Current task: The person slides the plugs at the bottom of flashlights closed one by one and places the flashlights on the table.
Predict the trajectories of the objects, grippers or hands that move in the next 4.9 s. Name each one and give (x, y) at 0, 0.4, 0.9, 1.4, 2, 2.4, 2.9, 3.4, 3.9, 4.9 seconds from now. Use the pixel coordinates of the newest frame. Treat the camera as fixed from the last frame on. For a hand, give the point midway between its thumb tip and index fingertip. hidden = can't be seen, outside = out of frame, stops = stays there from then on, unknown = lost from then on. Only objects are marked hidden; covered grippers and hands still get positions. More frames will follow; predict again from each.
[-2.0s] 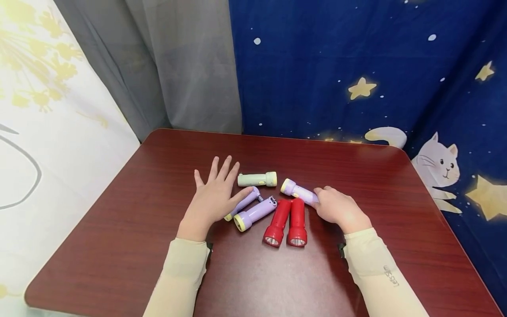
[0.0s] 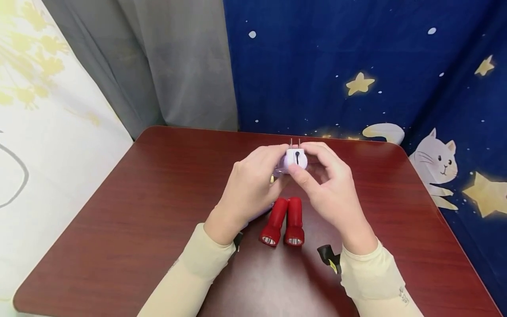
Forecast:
purple flashlight: (292, 162) (290, 171) (288, 172) (288, 171) (288, 169) (287, 171) (295, 174) (291, 179) (294, 180) (274, 164)
left hand: (285, 160) (280, 161) (281, 161) (285, 160) (284, 160) (284, 162) (295, 174) (291, 176) (288, 177) (272, 160)
right hand: (288, 159) (292, 164) (286, 169) (287, 175) (284, 177) (283, 177) (294, 175) (297, 174) (298, 174) (289, 170)

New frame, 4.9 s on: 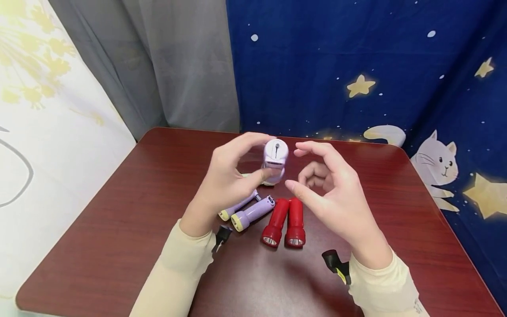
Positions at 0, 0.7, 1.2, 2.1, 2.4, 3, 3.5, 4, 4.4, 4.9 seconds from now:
purple flashlight: (274, 162) (213, 134) (210, 142) (230, 150) (233, 151) (230, 145) (206, 156) (208, 144) (206, 144) (204, 144)
left hand: (272, 158) (208, 126) (203, 133) (223, 155) (224, 154) (227, 143) (211, 141) (208, 134) (204, 133) (201, 133)
right hand: (288, 168) (276, 203) (280, 210) (281, 215) (282, 217) (281, 218) (282, 218) (286, 214) (292, 202) (291, 208)

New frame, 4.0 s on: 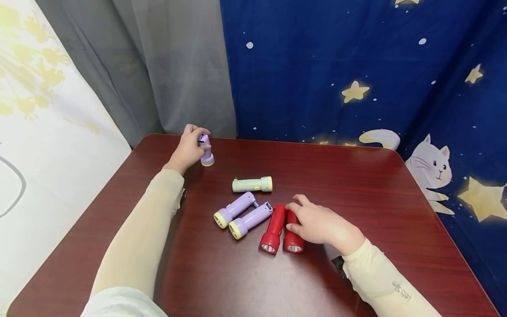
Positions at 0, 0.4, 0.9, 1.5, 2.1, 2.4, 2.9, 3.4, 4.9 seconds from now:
red flashlight: (293, 229) (293, 229) (293, 228) (296, 229) (300, 193) (291, 186) (286, 182) (288, 180) (292, 181)
left hand: (204, 140) (200, 140) (197, 140) (196, 134) (247, 144) (280, 172) (284, 172) (284, 175) (290, 180)
right hand: (284, 220) (290, 208) (289, 214) (290, 215) (295, 174) (291, 165) (288, 169) (290, 170) (293, 176)

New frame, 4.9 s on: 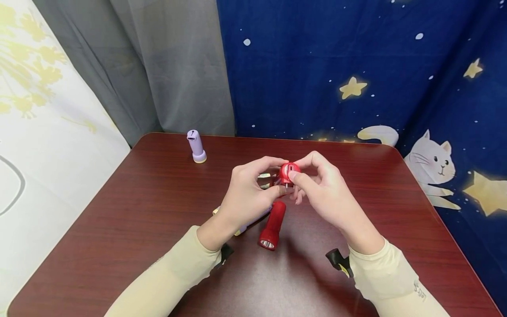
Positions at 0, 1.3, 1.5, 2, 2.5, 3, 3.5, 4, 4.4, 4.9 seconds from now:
red flashlight: (288, 177) (284, 181) (283, 182) (279, 182) (264, 166) (231, 138) (229, 143) (231, 147) stops
left hand: (285, 176) (287, 177) (287, 177) (285, 176) (264, 151) (227, 129) (224, 133) (227, 138) stops
right hand: (289, 173) (289, 170) (288, 170) (285, 169) (276, 173) (269, 192) (265, 201) (266, 203) (267, 205) (268, 210)

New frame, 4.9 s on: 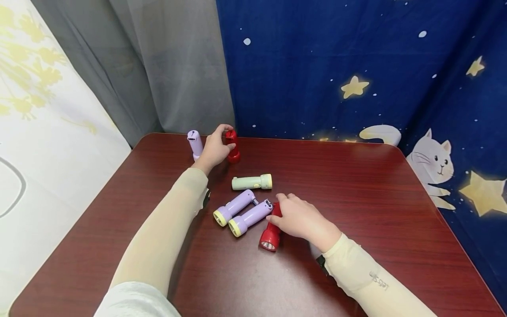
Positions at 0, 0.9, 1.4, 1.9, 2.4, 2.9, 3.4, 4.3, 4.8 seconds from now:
red flashlight: (273, 226) (267, 223) (282, 222) (288, 182) (288, 158) (282, 153) (285, 157) (290, 161) (291, 159)
purple flashlight: (251, 217) (251, 217) (251, 217) (251, 217) (260, 226) stops
left hand: (228, 136) (235, 132) (253, 151) (270, 170) (283, 159) (283, 153) (284, 156) stops
right hand: (269, 210) (269, 211) (278, 206) (288, 164) (290, 150) (288, 153) (288, 153) (294, 158) (292, 159)

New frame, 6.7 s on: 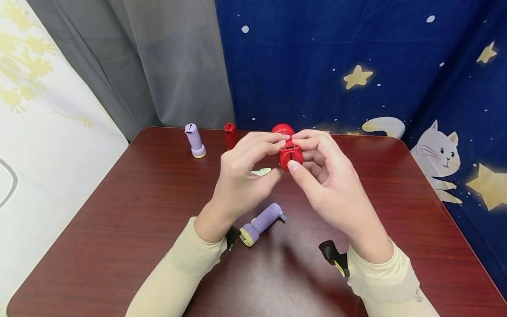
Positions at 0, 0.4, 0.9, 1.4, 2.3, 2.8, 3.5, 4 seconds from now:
red flashlight: (288, 149) (287, 149) (288, 156) (283, 167) (293, 165) (287, 166) (283, 146) (270, 137)
left hand: (281, 154) (280, 154) (286, 159) (282, 144) (292, 155) (288, 153) (262, 167) (240, 184)
right hand: (286, 156) (286, 157) (285, 155) (286, 153) (291, 154) (283, 156) (276, 132) (264, 126)

